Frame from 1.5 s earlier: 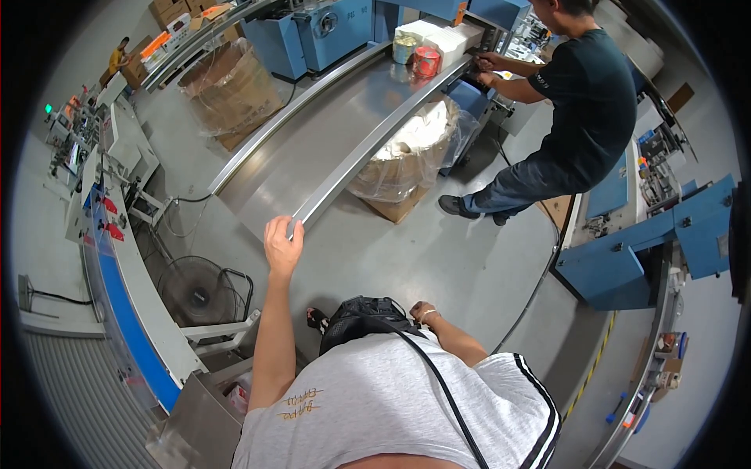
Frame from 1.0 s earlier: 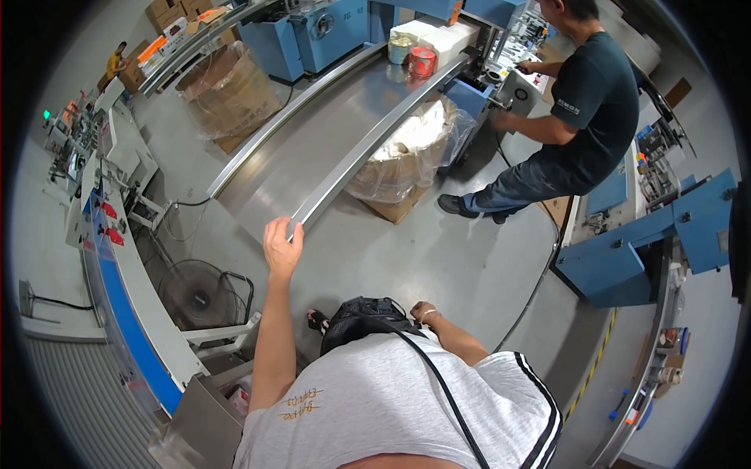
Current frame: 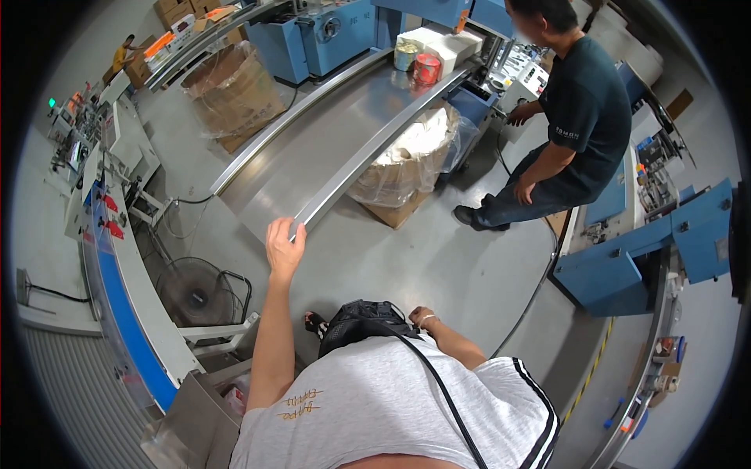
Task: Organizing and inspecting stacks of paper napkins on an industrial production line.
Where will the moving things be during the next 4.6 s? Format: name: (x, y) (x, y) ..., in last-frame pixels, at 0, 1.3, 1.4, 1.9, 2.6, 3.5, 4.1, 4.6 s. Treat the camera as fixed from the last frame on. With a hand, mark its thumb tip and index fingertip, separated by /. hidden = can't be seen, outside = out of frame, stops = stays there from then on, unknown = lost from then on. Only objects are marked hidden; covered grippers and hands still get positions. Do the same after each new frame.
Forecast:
left hand: (300, 226)/(291, 219) (295, 243)/(277, 229) (296, 244)/(277, 228) unknown

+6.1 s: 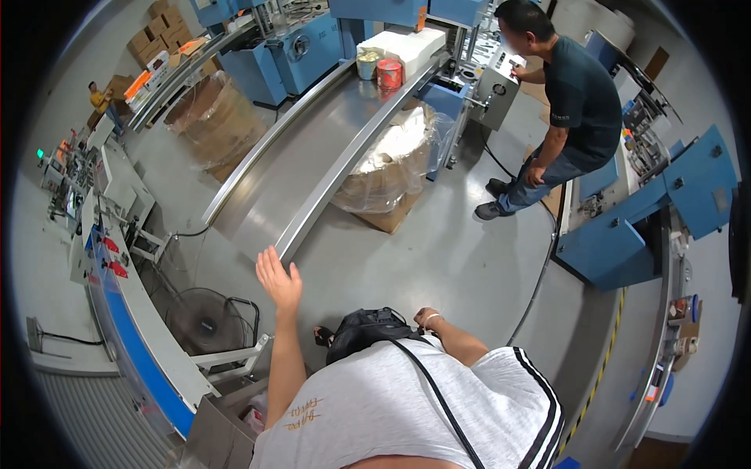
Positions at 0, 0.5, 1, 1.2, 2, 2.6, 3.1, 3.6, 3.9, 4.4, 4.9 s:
right hand: (414, 318)/(416, 320) (414, 317)/(416, 318) (417, 318)/(417, 321) (417, 318)/(418, 319) (425, 320)/(424, 321) (367, 288)/(369, 289) (265, 266)/(265, 251) (255, 256)/(265, 254) (262, 250)/(270, 249) stops

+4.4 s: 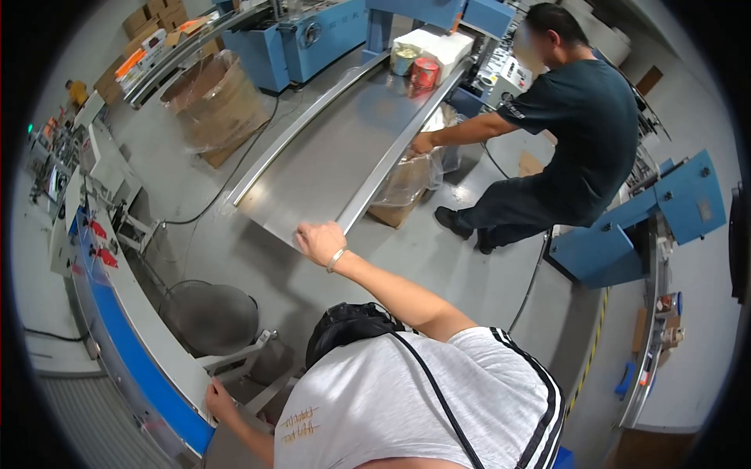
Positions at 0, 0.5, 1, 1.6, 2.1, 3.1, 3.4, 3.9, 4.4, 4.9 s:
left hand: (213, 378)/(217, 388) (215, 378)/(219, 389) (216, 378)/(221, 390) (213, 375)/(212, 378) (248, 284)/(239, 277) (316, 206)/(308, 200) (320, 213)/(312, 206) (327, 218)/(312, 210) (332, 186)/(321, 181) (352, 163)/(345, 157)
right hand: (299, 237)/(305, 235) (301, 234)/(306, 234) (302, 235)/(307, 235) (302, 234)/(308, 234) (324, 240)/(320, 239) (447, 275)/(447, 281) (410, 208)/(404, 210) (384, 160)/(381, 160) (388, 153)/(383, 146) (390, 145)/(386, 141)

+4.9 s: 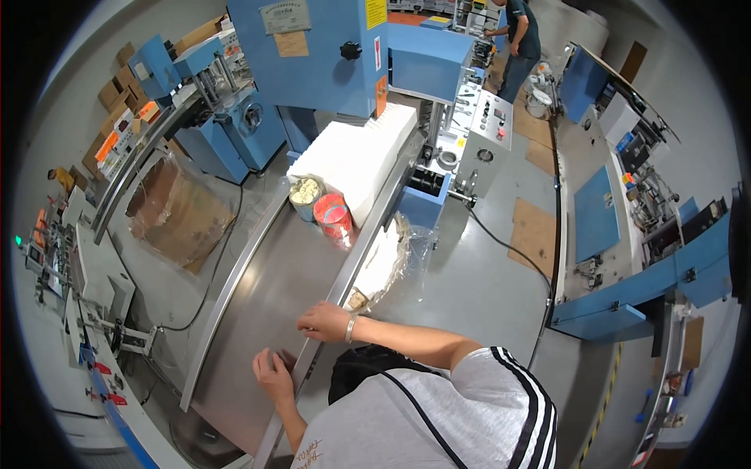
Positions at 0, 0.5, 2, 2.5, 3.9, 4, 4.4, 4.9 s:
red can: (333, 215) (333, 215) (330, 227) (331, 230) (338, 230) stops
left hand: (274, 357)/(266, 350) (275, 360)/(267, 354) (344, 239)/(322, 212) (308, 210)/(284, 205) (351, 231)/(343, 213) (352, 230)/(344, 212) (353, 232)/(339, 210) (349, 237)/(338, 210)
right hand: (306, 335)/(303, 329) (308, 334)/(304, 330) (363, 228)/(357, 216) (365, 226)/(355, 215) (368, 207)/(374, 215) (368, 207)/(373, 214) (361, 233)/(360, 235) (354, 229)/(349, 216)

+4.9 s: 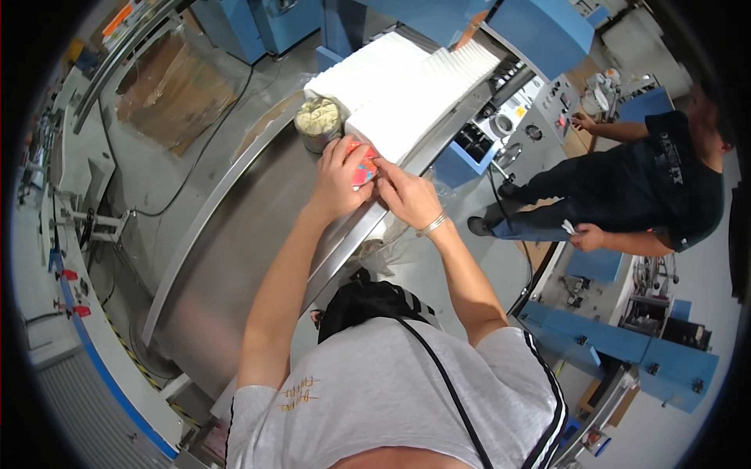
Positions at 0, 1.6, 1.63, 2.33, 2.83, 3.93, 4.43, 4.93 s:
left hand: (369, 183)/(367, 147) (249, 250)/(245, 240) (252, 247)/(248, 236) (299, 83)/(314, 87) (304, 76)/(322, 86) (302, 87)/(315, 94) (303, 98)/(300, 92) (314, 128)/(302, 128)
right hand: (381, 182)/(379, 162) (296, 265)/(300, 259) (297, 265)/(300, 259) (291, 174)/(336, 152) (286, 183)/(330, 155) (281, 192)/(322, 164) (280, 196)/(309, 171) (290, 241)/(291, 223)

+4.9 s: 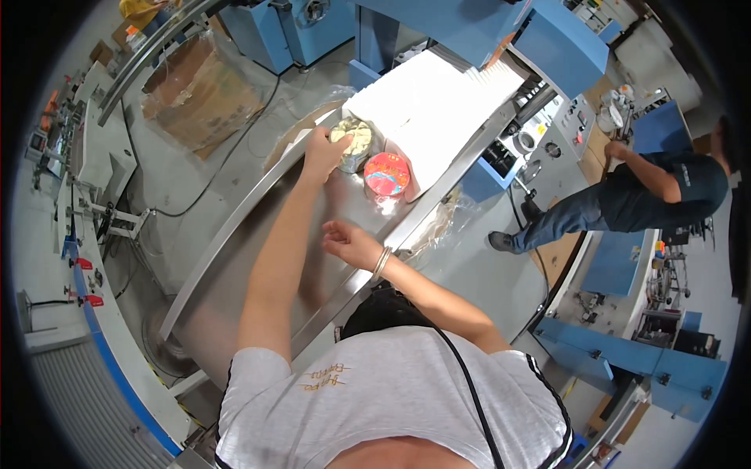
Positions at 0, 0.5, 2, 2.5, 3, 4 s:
left hand: (348, 138)/(336, 138) (301, 245)/(295, 237) (390, 219)/(356, 178) (291, 257)/(288, 251) (297, 251)/(296, 245) (233, 341)/(240, 348)
right hand: (322, 246)/(323, 229) (331, 266)/(328, 256) (407, 221)/(409, 210) (333, 264)/(332, 255) (330, 258)/(338, 252) (277, 316)/(278, 308)

